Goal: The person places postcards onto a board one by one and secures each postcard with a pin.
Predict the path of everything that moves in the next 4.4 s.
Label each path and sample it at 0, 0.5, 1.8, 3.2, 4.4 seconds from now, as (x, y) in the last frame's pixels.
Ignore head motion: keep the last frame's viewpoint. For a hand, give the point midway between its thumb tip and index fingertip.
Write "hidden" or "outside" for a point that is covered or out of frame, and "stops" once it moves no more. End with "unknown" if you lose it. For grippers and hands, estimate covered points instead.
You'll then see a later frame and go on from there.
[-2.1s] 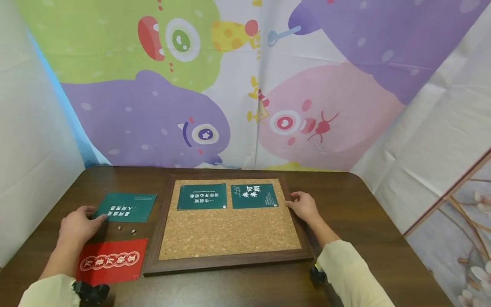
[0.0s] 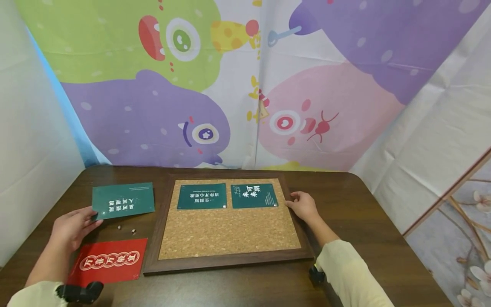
green postcard with white text: (124, 200) (126, 200) (152, 203) (176, 211) (191, 220)
left hand: (102, 205) (104, 203) (129, 205) (152, 211) (167, 219)

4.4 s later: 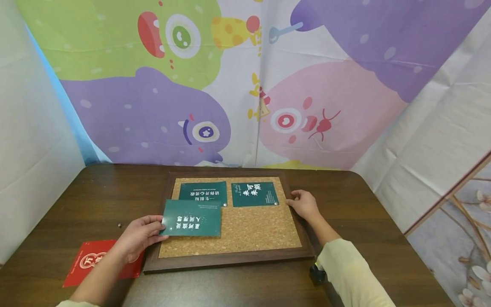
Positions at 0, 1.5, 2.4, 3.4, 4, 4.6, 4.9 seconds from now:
green postcard with white text: (192, 218) (198, 224) (200, 225) stops
left hand: (167, 217) (173, 224) (175, 228) (176, 228) (173, 225) (155, 223) (146, 221)

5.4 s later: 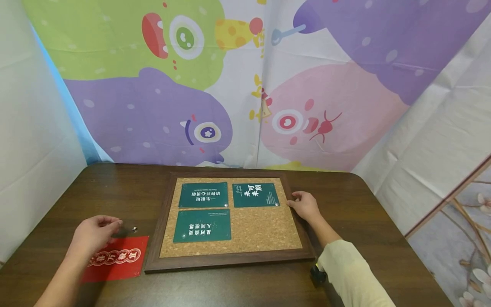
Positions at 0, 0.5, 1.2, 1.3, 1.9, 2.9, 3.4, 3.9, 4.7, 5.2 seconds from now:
small metal pin: (120, 226) (120, 226) hidden hidden hidden hidden (129, 216) (138, 213) (148, 213) hidden
left hand: (124, 219) (120, 221) (123, 222) (123, 222) (125, 221) (125, 219) (133, 215) (141, 211) (151, 210) (156, 210)
right hand: (286, 196) (286, 196) (285, 196) (286, 196) (285, 196) (285, 196) (285, 196) (284, 194) (271, 193) (261, 196)

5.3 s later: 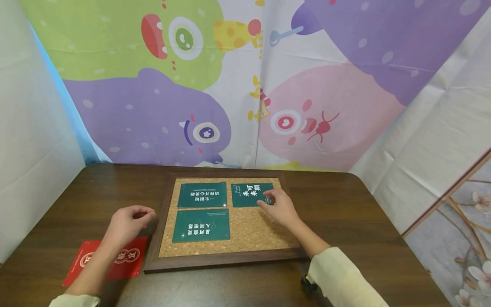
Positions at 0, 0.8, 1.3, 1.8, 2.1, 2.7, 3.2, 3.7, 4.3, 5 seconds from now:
left hand: (157, 210) (166, 211) (171, 211) (173, 212) (174, 212) (177, 210) stops
right hand: (258, 196) (236, 203) (226, 208) (218, 214) (216, 217) (216, 220) stops

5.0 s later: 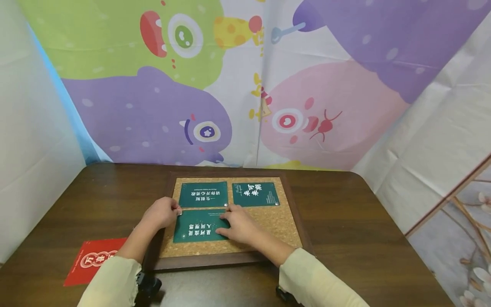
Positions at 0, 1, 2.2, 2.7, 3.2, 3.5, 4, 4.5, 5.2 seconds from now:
left hand: (182, 210) (180, 208) (178, 209) (178, 209) (178, 209) (178, 209) (177, 207) (169, 207) (145, 214)
right hand: (217, 221) (217, 221) (217, 221) (217, 221) (217, 221) (222, 218) (244, 208) (269, 200) (287, 199)

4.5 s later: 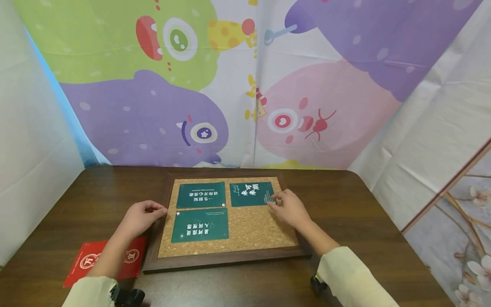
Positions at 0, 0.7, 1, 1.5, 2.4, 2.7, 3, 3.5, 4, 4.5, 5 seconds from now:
red postcard with white text: (104, 259) (104, 259) (104, 259) (104, 259) (104, 259) (104, 259) (107, 260) (106, 258) (103, 254) (103, 246) (114, 236)
left hand: (167, 208) (144, 215) (132, 220) (111, 229) (95, 241) (95, 242) (95, 243) (89, 236) (86, 231) (87, 223) (93, 217)
right hand: (266, 199) (284, 198) stops

